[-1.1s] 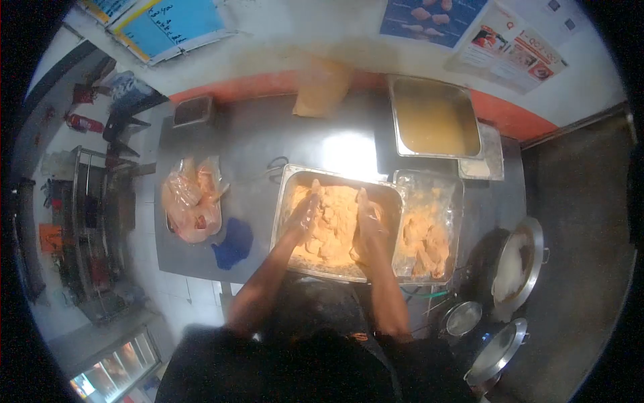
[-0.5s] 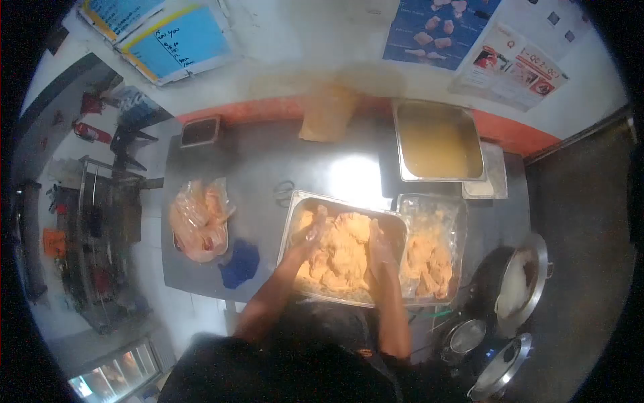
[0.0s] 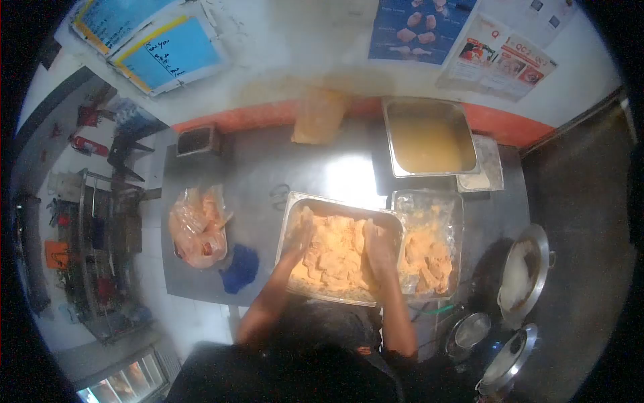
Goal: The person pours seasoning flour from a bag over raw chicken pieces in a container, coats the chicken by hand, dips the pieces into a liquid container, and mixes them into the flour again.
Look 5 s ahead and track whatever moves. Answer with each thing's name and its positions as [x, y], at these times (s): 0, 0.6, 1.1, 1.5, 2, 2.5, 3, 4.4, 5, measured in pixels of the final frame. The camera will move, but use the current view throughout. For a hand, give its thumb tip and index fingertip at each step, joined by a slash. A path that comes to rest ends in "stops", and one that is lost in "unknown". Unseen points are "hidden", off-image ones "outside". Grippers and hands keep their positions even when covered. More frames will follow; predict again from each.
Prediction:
left hand: [312, 226]/[311, 227] [312, 250]/[307, 234] [314, 246]/[318, 241] [315, 246]/[318, 243] [321, 253]/[322, 240] [331, 245]/[331, 237] [322, 248]/[301, 226] [314, 243]/[314, 237] [311, 246]/[311, 249]
right hand: [365, 225]/[364, 229] [358, 248]/[360, 251] [350, 247]/[358, 247] [351, 249]/[354, 250] [342, 257]/[352, 258] [359, 248]/[372, 254] [363, 229]/[375, 231] [360, 256]/[366, 254] [374, 248]/[372, 255]

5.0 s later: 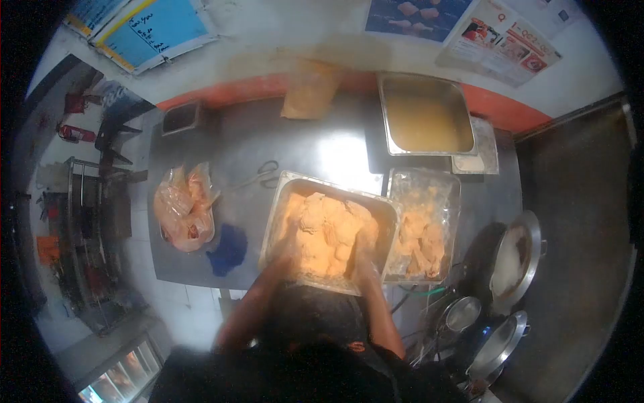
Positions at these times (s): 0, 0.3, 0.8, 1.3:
right hand: [367, 228]/[365, 235] [358, 230]/[363, 240] [348, 243]/[355, 232] [350, 240]/[352, 239]

